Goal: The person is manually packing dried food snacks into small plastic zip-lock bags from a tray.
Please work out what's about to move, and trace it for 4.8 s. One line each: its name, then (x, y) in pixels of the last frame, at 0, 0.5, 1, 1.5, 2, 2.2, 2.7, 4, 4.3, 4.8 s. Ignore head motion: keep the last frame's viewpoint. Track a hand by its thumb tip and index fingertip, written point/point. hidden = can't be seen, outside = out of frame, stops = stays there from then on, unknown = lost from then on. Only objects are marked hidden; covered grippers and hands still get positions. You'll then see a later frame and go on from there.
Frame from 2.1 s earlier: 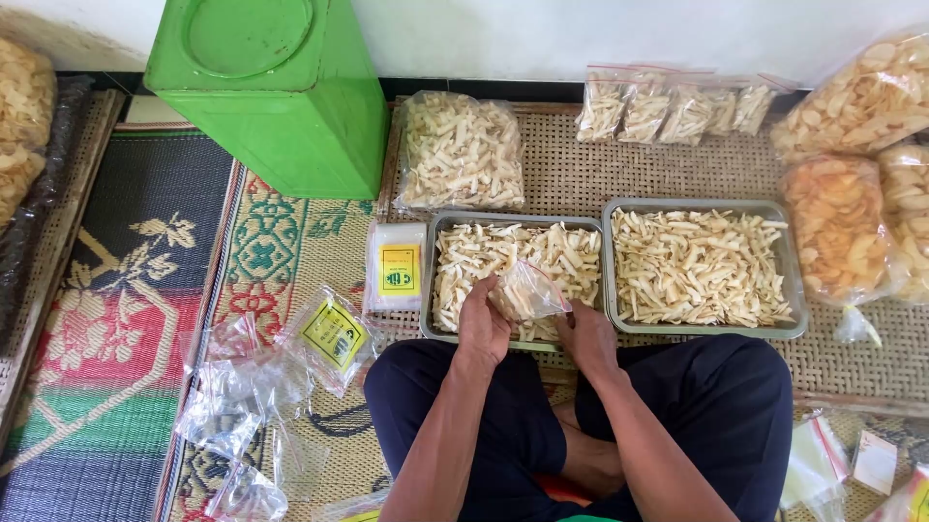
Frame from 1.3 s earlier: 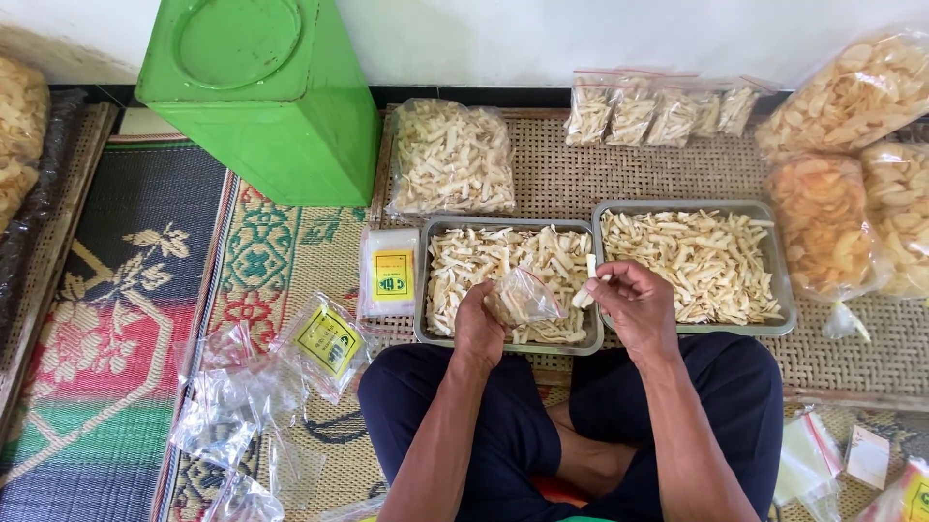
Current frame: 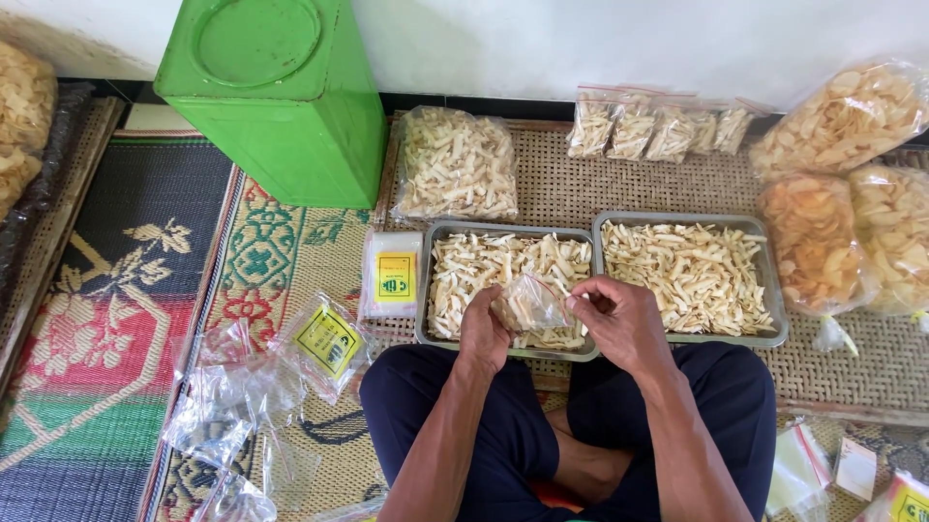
small clear zip-lock bag of snack sticks: (531, 304) (533, 313) (535, 304) (529, 303) (540, 286) (560, 284) (555, 278) (533, 302) (541, 302) (553, 306)
pinch of pale dried snack sticks: hidden hidden hidden hidden hidden hidden hidden (572, 319) (592, 289) hidden
left hand: (496, 292)/(501, 299) (503, 292)/(501, 300) (499, 294)/(505, 299) (501, 292)/(506, 296) (520, 308)/(522, 287) (533, 314)/(530, 299) (582, 314)/(550, 280) (552, 314)/(530, 282) (554, 315)/(535, 283) (556, 315)/(524, 287)
right hand: (571, 303)/(570, 301) (568, 315)/(563, 319) (562, 282)/(556, 275) (550, 299)/(542, 294) (566, 280)/(566, 280) (588, 264)/(584, 265) (563, 267)/(560, 276) (567, 320)/(570, 313) (589, 299)/(587, 296) (592, 300)/(605, 316)

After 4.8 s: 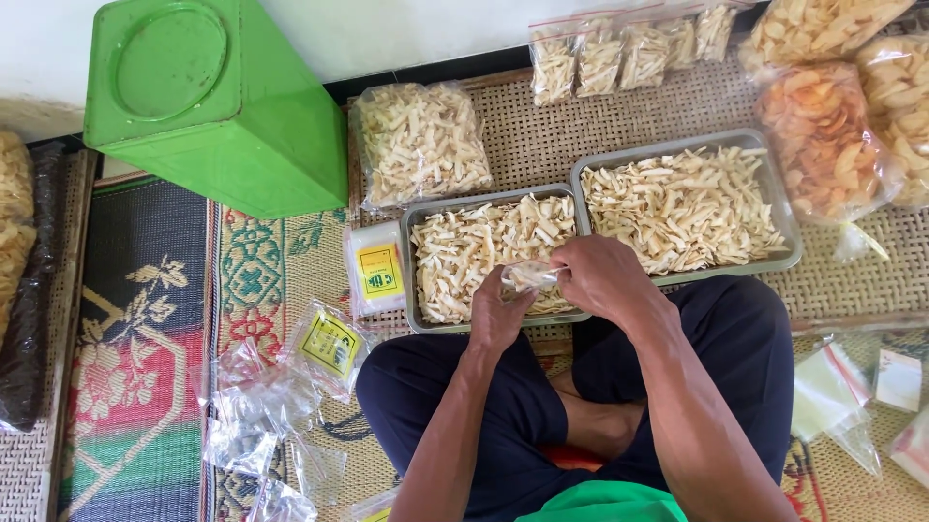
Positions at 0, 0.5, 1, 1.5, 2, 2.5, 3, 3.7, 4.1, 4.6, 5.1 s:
small clear zip-lock bag of snack sticks: (530, 278) (529, 286) (531, 286) (523, 281) (525, 277) (515, 272) (520, 296) (544, 280) (541, 269) (536, 273) (537, 276)
left hand: (537, 286)/(504, 261) (546, 299)/(526, 275) (550, 289)/(545, 290) (539, 281)/(538, 269) (533, 284)/(526, 276) (498, 276)/(486, 257) (503, 275)/(510, 271) (509, 282)/(508, 264) (509, 282)/(498, 254) (513, 287)/(501, 255) (507, 292)/(498, 261)
right hand: (565, 267)/(578, 282) (553, 273)/(567, 290) (552, 273)/(550, 288) (540, 273)/(527, 267) (542, 271)/(541, 283) (531, 261)/(524, 277) (528, 288)/(518, 295) (593, 268)/(574, 260) (592, 263)/(586, 251) (566, 267)/(573, 258) (595, 250)/(588, 243)

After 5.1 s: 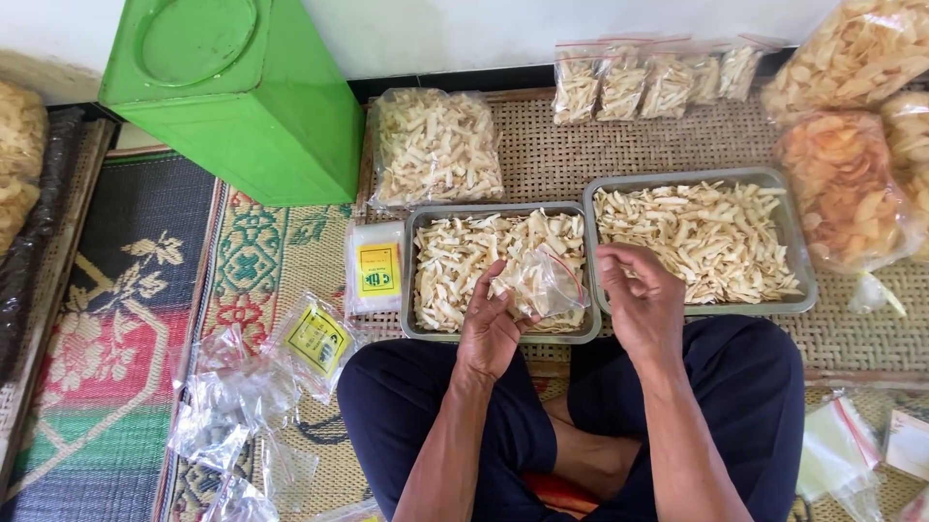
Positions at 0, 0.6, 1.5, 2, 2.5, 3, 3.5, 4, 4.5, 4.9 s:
small clear zip-lock bag of snack sticks: (540, 284) (529, 283) (532, 283) (530, 282) (536, 285) (537, 289) (540, 294) (545, 305) stops
left hand: (507, 297)/(501, 265) (502, 295)/(494, 267) (498, 297)/(493, 269) (497, 297)/(492, 269) (501, 299)/(496, 268) (500, 301)/(497, 272) (506, 304)/(505, 273) (512, 309)/(518, 274) (509, 309)/(514, 275) (509, 303)/(512, 271)
right hand: (604, 258)/(598, 251) (549, 308)/(572, 296) (569, 303)/(578, 303) (599, 295)/(608, 281) (584, 284)/(585, 271) (587, 290)/(596, 277) (586, 296)/(588, 284) (590, 297)/(596, 284) (572, 310)/(575, 299) (575, 308)/(575, 301)

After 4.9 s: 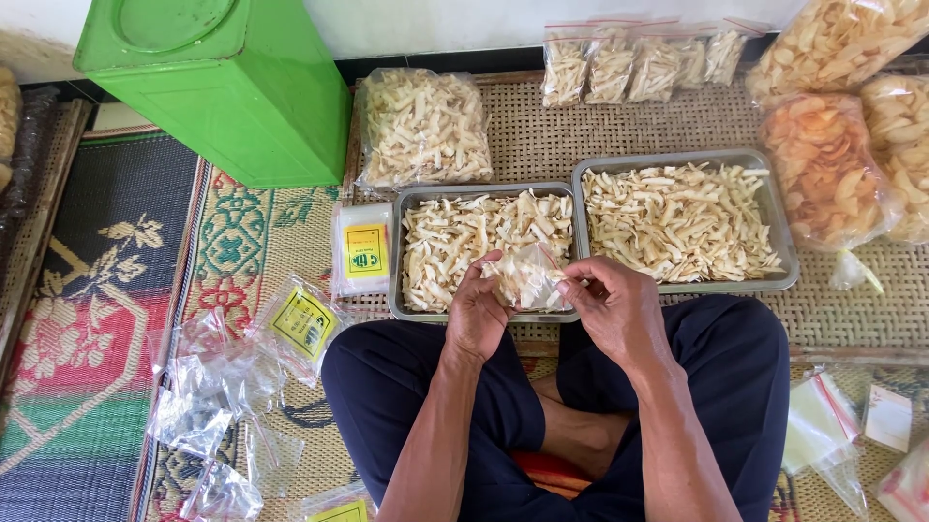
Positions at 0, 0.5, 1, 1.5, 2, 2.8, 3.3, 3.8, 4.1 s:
small clear zip-lock bag of snack sticks: (528, 278) (530, 280) (532, 283) (530, 283) (535, 285) (536, 295) (539, 302) (547, 296) (556, 302)
left hand: (497, 281)/(500, 249) (500, 283)/(503, 252) (500, 286)/(503, 258) (501, 284)/(504, 254) (500, 286)/(503, 254) (506, 293)/(512, 264) (513, 293)/(517, 263) (522, 287)/(525, 263) (531, 294)/(535, 270)
right hand: (563, 282)/(564, 274) (565, 279)/(571, 272) (568, 287)/(565, 283) (565, 278)/(566, 275) (574, 284)/(568, 283) (564, 286)/(560, 284) (567, 301)/(556, 299) (573, 295)/(573, 278) (579, 299)/(575, 300)

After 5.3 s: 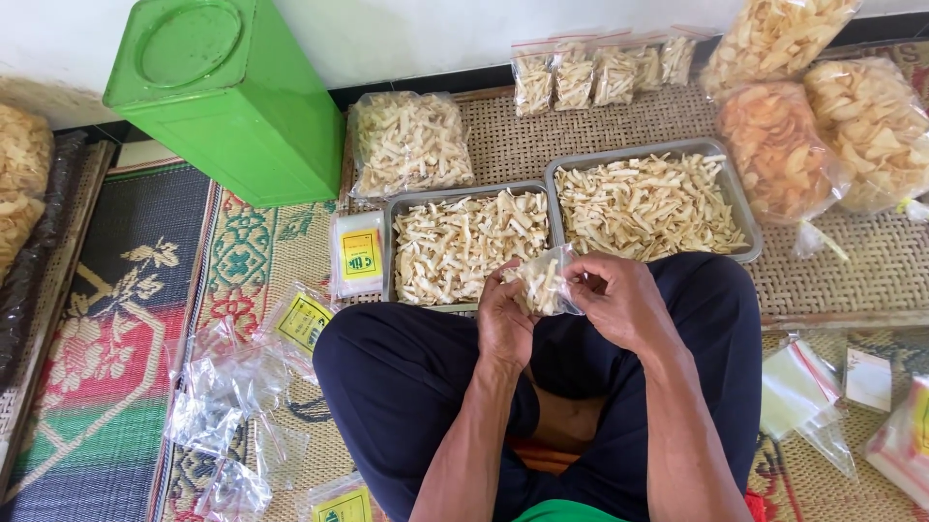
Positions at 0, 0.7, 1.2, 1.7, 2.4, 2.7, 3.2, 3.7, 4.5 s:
small clear zip-lock bag of snack sticks: (543, 281) (515, 249) (473, 191) (476, 206) (483, 221) (481, 222) (488, 224) (487, 219) (493, 213)
pale dried snack stick: hidden hidden hidden hidden hidden (538, 235) (517, 200) (498, 206) hidden
left hand: (519, 285)/(515, 265) (509, 266)/(499, 253) (454, 202)/(458, 189) (462, 202)/(469, 198) (452, 211)/(463, 206) (451, 208)/(465, 205) (455, 213)/(464, 210) (462, 217)/(468, 215) (475, 220)/(478, 205)
right hand: (570, 287)/(563, 280) (532, 210)/(519, 208) (483, 195)/(478, 191) (481, 218)/(489, 226) (539, 241)/(538, 226) (535, 239)/(536, 228) (523, 205)/(527, 188) (500, 211)/(495, 201) (505, 198)/(500, 194)

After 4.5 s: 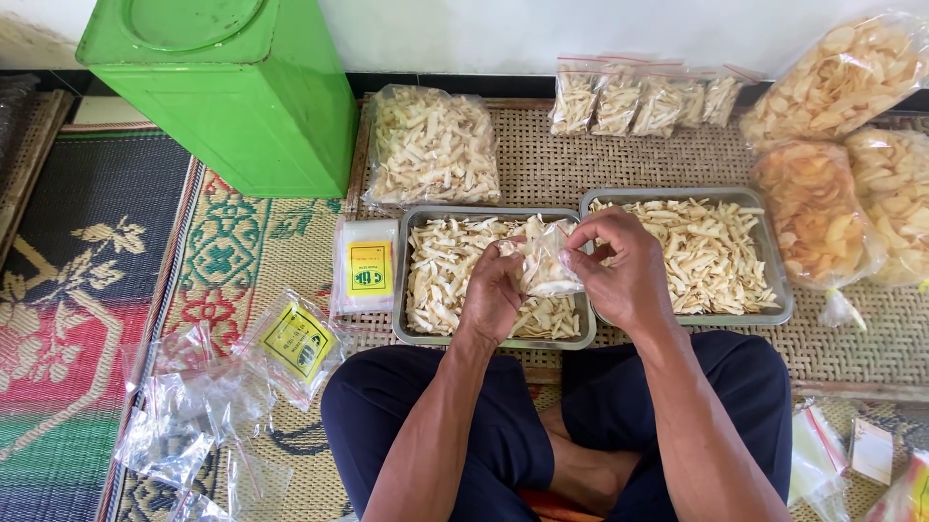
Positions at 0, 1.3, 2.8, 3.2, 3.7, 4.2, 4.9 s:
small clear zip-lock bag of snack sticks: (546, 260) (560, 266) (524, 255) (537, 265) (547, 271) (550, 282) (552, 300)
pinch of pale dried snack sticks: hidden hidden (556, 283) (585, 275) (582, 244) (578, 249) (573, 257)
left hand: (517, 260)/(519, 241) (577, 294)/(582, 287) (549, 279)/(533, 250) (566, 296)/(546, 251) (571, 303)/(550, 269) (577, 303)/(572, 271) (571, 305)/(584, 286)
right hand: (573, 251)/(569, 248) (579, 268)/(563, 252) (557, 273)/(562, 273) (582, 273)/(585, 263) (578, 240)/(573, 235) (550, 255)/(543, 252) (563, 269)/(559, 266)

